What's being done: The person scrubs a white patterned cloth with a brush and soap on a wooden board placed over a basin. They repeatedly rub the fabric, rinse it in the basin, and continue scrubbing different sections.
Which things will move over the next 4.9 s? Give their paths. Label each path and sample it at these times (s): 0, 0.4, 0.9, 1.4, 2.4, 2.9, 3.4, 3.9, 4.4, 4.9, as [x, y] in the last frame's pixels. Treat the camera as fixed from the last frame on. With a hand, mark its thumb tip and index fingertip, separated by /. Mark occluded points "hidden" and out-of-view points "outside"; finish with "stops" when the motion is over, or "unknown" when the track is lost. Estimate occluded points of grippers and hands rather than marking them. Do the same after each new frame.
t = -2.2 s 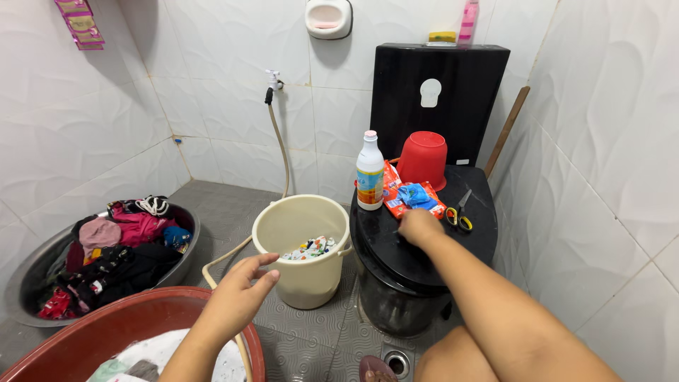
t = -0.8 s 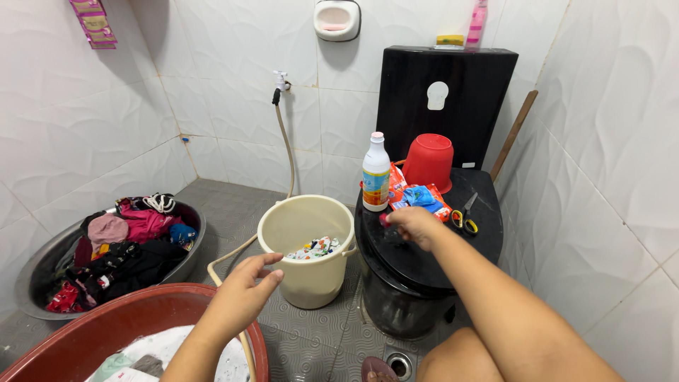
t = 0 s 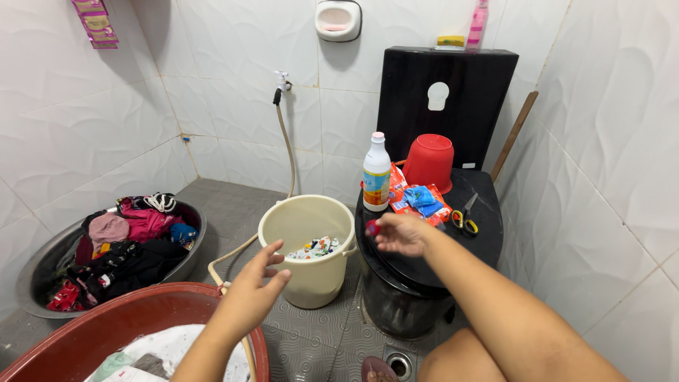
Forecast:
red bottle cap: [372, 228] [318, 256] [298, 258] stops
left hand: [288, 272]/[281, 241] [314, 271]/[304, 240] [303, 267]/[294, 241] [300, 269]/[294, 243] [301, 272]/[296, 249] stops
right hand: [379, 221]/[376, 225] [325, 245]/[320, 250] [309, 261]/[303, 262] [306, 258]/[302, 264] [301, 256]/[296, 268] [308, 252]/[307, 266] [305, 262]/[304, 267] [307, 252]/[304, 266] [307, 265]/[294, 265] [305, 264]/[297, 264]

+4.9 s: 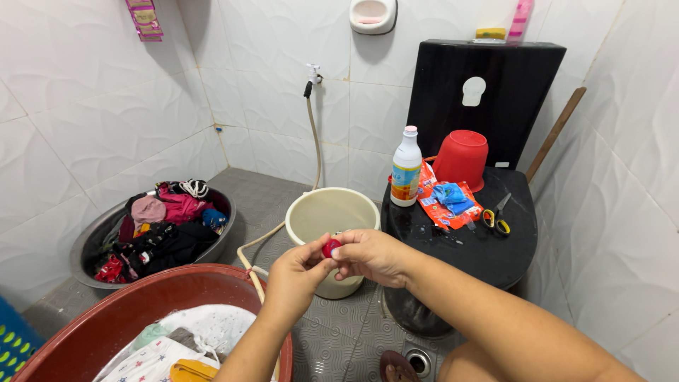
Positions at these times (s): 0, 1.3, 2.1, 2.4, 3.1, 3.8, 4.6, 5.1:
right hand: [335, 252]/[327, 252] [342, 241]/[330, 245] [340, 246]/[337, 255] [337, 243]/[327, 252] [337, 254]/[329, 254] [338, 240]/[333, 228] [338, 244]/[336, 244] [340, 240]/[336, 245]

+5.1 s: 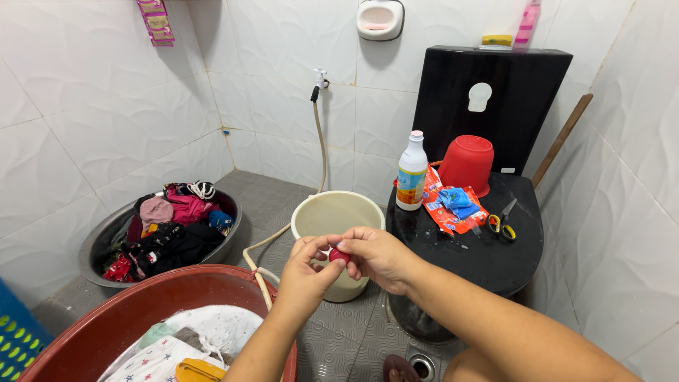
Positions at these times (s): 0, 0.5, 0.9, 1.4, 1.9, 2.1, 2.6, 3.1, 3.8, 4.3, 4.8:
red bottle cap: [338, 256] [341, 258] [341, 256] [341, 258] [348, 254] [376, 229] hidden hidden [437, 236] stops
left hand: [341, 262]/[341, 241] [344, 266]/[343, 244] [343, 264]/[338, 239] [337, 257]/[334, 239] [321, 245]/[322, 242] [310, 242]/[323, 240] [318, 247]/[319, 244] [324, 249]/[323, 241] [312, 243]/[325, 240] [312, 241]/[326, 243] [317, 244]/[326, 246]
right hand: [343, 241]/[339, 246] [348, 241]/[342, 246] [348, 236]/[341, 246] [347, 255]/[333, 251] [355, 262]/[334, 248] [375, 234]/[367, 223] [434, 238]/[430, 225] [396, 223]/[394, 216] [353, 244]/[346, 236] stops

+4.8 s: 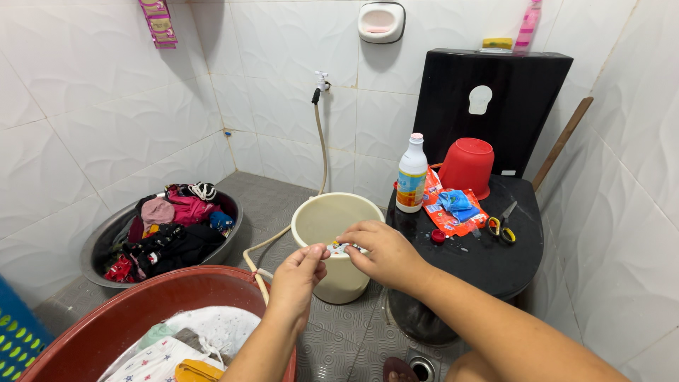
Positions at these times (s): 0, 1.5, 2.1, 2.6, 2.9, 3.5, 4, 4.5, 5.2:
yellow scrub brush: [198, 371] [198, 371] [198, 371] [198, 371] [198, 371] [198, 371] outside outside outside
left hand: [317, 247]/[326, 249] [326, 257]/[330, 245] [306, 245]/[327, 252] [301, 262]/[309, 254] [270, 273]/[275, 267] outside outside outside outside
right hand: [349, 250]/[342, 241] [349, 256]/[339, 247] [348, 255]/[338, 245] [320, 258]/[319, 259] [285, 277]/[278, 278] [217, 378]/[218, 371] outside [264, 347]/[263, 350] outside

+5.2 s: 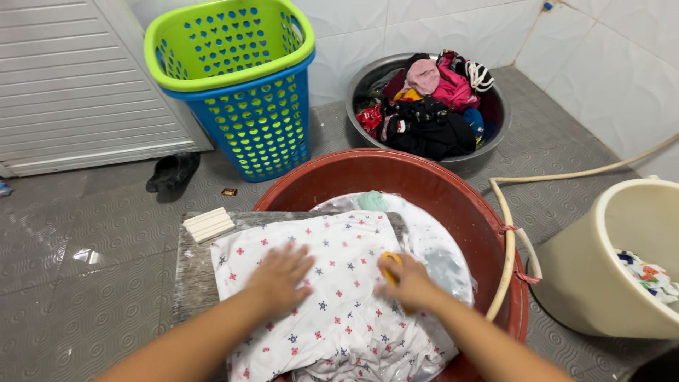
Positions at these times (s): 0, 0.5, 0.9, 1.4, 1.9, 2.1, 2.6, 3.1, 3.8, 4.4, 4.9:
yellow scrub brush: [395, 276] [342, 283] [369, 244] [329, 247] [292, 255] [347, 225] [376, 229] [403, 252] [461, 264] [391, 256] [389, 251]
left hand: [311, 287]/[311, 254] [241, 292]/[237, 254] [235, 291]/[231, 250] [230, 288]/[228, 250] [231, 290]/[228, 250] [229, 295]/[225, 253] [225, 292]/[222, 252] stops
right hand: [377, 286]/[380, 263] [336, 297]/[324, 271] [357, 252]/[361, 259] [320, 260]/[326, 269] [287, 272]/[290, 263] [344, 238]/[341, 242] [367, 241]/[363, 232] [392, 269]/[391, 252] [451, 268]/[465, 260] [406, 253]/[391, 243] [379, 273]/[380, 253]

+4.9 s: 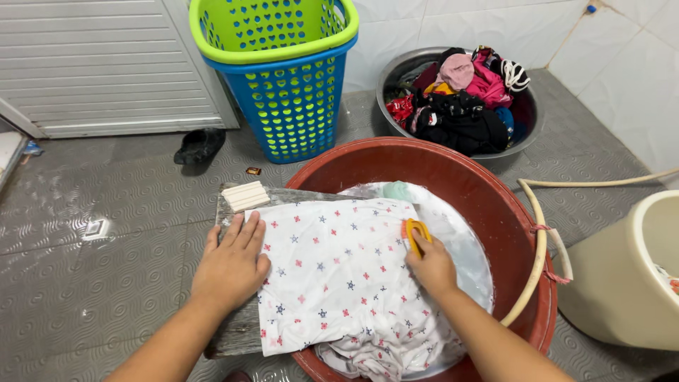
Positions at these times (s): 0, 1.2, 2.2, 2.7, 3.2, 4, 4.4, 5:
yellow scrub brush: [417, 237] [470, 253] [357, 259] [342, 252] [426, 216] [477, 278] [440, 325] [451, 303]
white star-patterned cloth: [339, 278] [339, 278] [339, 278] [339, 278] [347, 273] [360, 303] stops
left hand: [261, 256]/[258, 223] [260, 251]/[253, 221] [260, 252]/[260, 241] [259, 250]/[262, 242] [264, 233]/[260, 215] [275, 248]/[278, 219] [278, 287]/[285, 277] [276, 283]/[277, 273]
right hand: [406, 256]/[408, 238] [459, 263]/[467, 250] [360, 290]/[352, 266] [346, 283]/[335, 267] [418, 213]/[450, 216] [469, 284]/[461, 268] [434, 343]/[442, 320] [443, 303]/[437, 300]

